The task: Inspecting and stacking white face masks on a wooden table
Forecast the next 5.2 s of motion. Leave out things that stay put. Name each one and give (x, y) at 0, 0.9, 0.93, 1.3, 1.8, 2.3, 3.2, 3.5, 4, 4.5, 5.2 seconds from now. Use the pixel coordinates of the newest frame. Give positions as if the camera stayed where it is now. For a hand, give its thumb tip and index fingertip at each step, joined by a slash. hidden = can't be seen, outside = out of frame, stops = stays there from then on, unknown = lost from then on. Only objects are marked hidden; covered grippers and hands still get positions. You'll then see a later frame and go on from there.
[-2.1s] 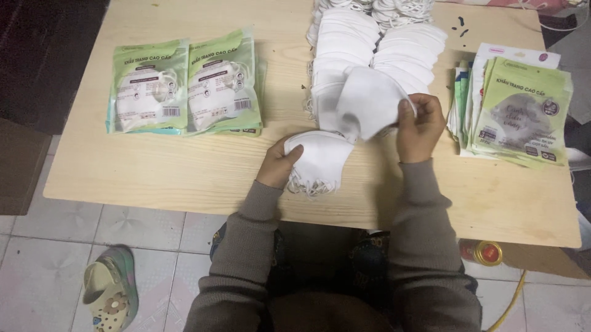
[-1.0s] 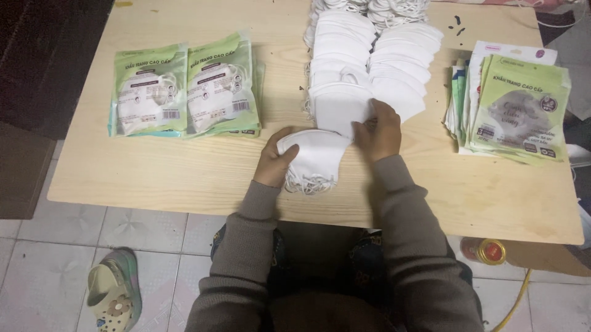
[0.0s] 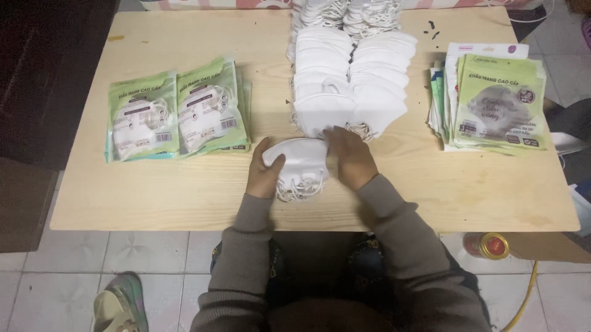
stack of white face masks: (299, 166) (309, 158) (309, 157) (313, 156) (313, 157) (303, 167) (305, 161) (297, 170) (294, 179) stops
left hand: (283, 155)/(266, 139) (272, 143)/(285, 133) (270, 146)/(284, 134) (282, 152)/(287, 135) (266, 146)/(272, 136) (299, 154)/(290, 142) (280, 143)/(278, 132) (269, 145)/(281, 146) (270, 143)/(289, 149) stops
right hand: (328, 158)/(321, 129) (308, 171)/(315, 148) (308, 171)/(315, 147) (306, 175)/(315, 153) (314, 170)/(318, 160) (312, 159)/(310, 141) (302, 170)/(309, 156) (293, 181)/(300, 167) (308, 174)/(303, 161) (308, 176)/(303, 160) (305, 179)/(302, 163)

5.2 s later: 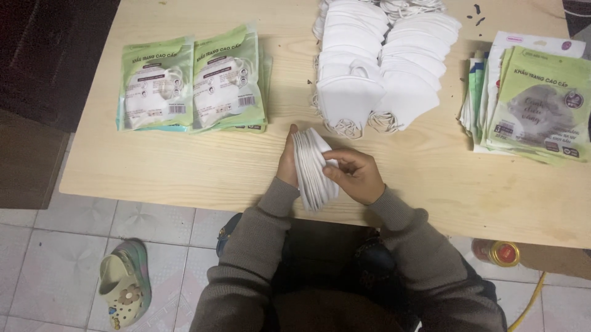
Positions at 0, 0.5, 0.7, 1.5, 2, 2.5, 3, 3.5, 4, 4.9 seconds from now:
right hand: (325, 169)/(323, 153) (334, 159)/(323, 151) (324, 172)/(323, 154) (325, 167)/(320, 155) (323, 167)/(321, 142) (326, 168)/(320, 155) (326, 165)/(319, 149) (326, 164)/(322, 154) (328, 160)/(320, 151) (320, 168)/(316, 149)

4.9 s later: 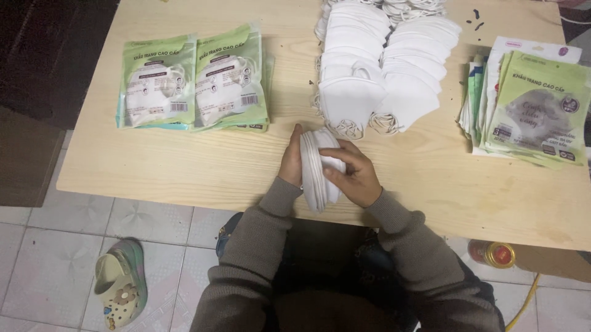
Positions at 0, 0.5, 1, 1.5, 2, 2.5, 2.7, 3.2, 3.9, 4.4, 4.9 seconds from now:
stack of white face masks: (320, 169) (320, 169) (321, 170) (321, 169) (321, 168) (321, 167) (324, 159) (368, 118) (337, 146) (254, 115) (261, 117)
white face mask: hidden hidden hidden hidden hidden hidden hidden (335, 174) (335, 174) (329, 157) (339, 155)
left hand: (300, 125)/(322, 128) (301, 123)/(318, 129) (302, 125)/(314, 128) (301, 126)/(318, 129) (302, 124)/(318, 130) (300, 125)/(314, 132) (299, 123)/(310, 127) (343, 158)/(345, 144) (325, 162)/(325, 129) (265, 131)/(273, 131) (270, 134)/(275, 138)
right hand: (323, 168)/(320, 149) (331, 159)/(324, 142) (331, 163)/(327, 152) (323, 170)/(323, 150) (332, 162)/(323, 151) (322, 168)/(331, 135) (340, 160)/(351, 122) (376, 135)/(391, 126) (346, 150)/(367, 107) (337, 162)/(356, 135) (351, 140)/(352, 133)

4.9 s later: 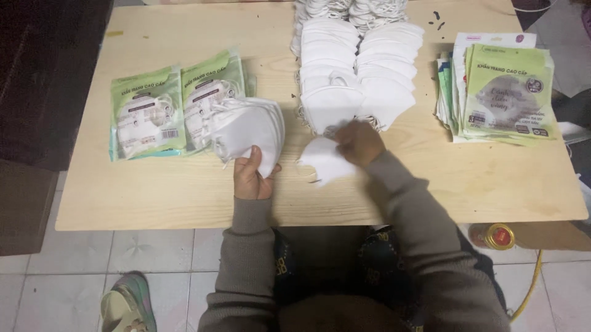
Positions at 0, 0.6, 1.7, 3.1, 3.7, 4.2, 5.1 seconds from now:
stack of white face masks: (248, 132) (287, 140) (295, 175) (406, 172) (405, 180) (372, 180) (360, 184)
green plastic mask pouch: (508, 92) (508, 92) (439, 121) (316, 177) (310, 175) (310, 179) (306, 179)
white face mask: (328, 160) (335, 117) stops
left hand: (258, 147)/(263, 150) (284, 154)/(280, 166) (293, 189)/(302, 206) (360, 192)/(342, 172) (341, 189)/(336, 170) (344, 185)/(340, 174) (335, 182)/(333, 177)
right hand: (336, 143)/(336, 137) (425, 118)/(424, 111) (421, 128)/(417, 126) (407, 175)/(412, 158) (408, 185)/(409, 160) (373, 186)/(373, 164) (359, 187)/(359, 169)

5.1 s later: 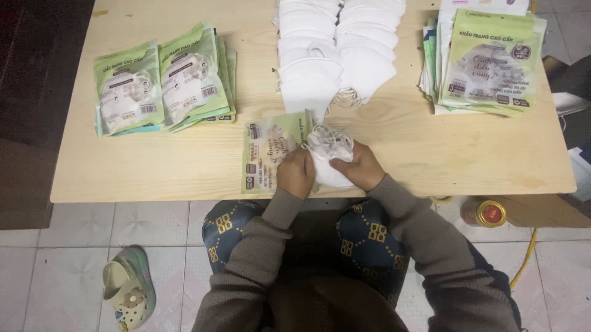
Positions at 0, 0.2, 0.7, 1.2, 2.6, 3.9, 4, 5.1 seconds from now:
stack of white face masks: (331, 157) (328, 157) (310, 161) (293, 163) hidden hidden hidden hidden
green plastic mask pouch: (279, 152) (277, 157) (290, 155) (289, 160) (297, 164) (268, 173) (265, 174) (104, 85)
left hand: (308, 156)/(307, 151) (314, 159)/(311, 148) (323, 165)/(322, 149) (319, 165)/(321, 150) (317, 195)/(323, 176) (206, 167)/(226, 159) (203, 168)/(224, 161) (84, 101)/(78, 94)
right hand: (329, 159)/(330, 142) (325, 159)/(326, 141) (316, 164)/(314, 150) (321, 168)/(324, 147) (327, 149)/(322, 144) (316, 172)/(320, 171) (312, 174)/(316, 173) (234, 159)/(236, 139)

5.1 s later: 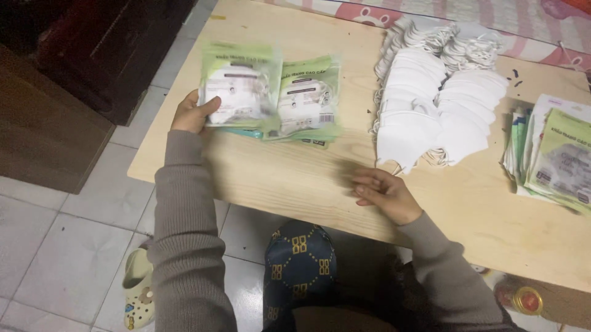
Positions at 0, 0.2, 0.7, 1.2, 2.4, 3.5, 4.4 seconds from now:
white face mask: (405, 140) (405, 140) (405, 140) (399, 141) (371, 162) (373, 167) hidden
white face mask: hidden hidden hidden hidden (421, 142) (396, 171) (388, 166)
left hand: (220, 96)/(212, 87) (223, 98)/(205, 92) (340, 141)/(335, 127) (378, 145)/(370, 135) (362, 149)/(363, 142) (368, 145)/(377, 143) (364, 146)/(372, 144)
right hand: (357, 190)/(354, 171) (374, 192)/(373, 175) (410, 143)/(421, 127) (411, 148)/(415, 140) (442, 142)/(448, 133) (417, 164)/(416, 158) (416, 157)/(416, 150)

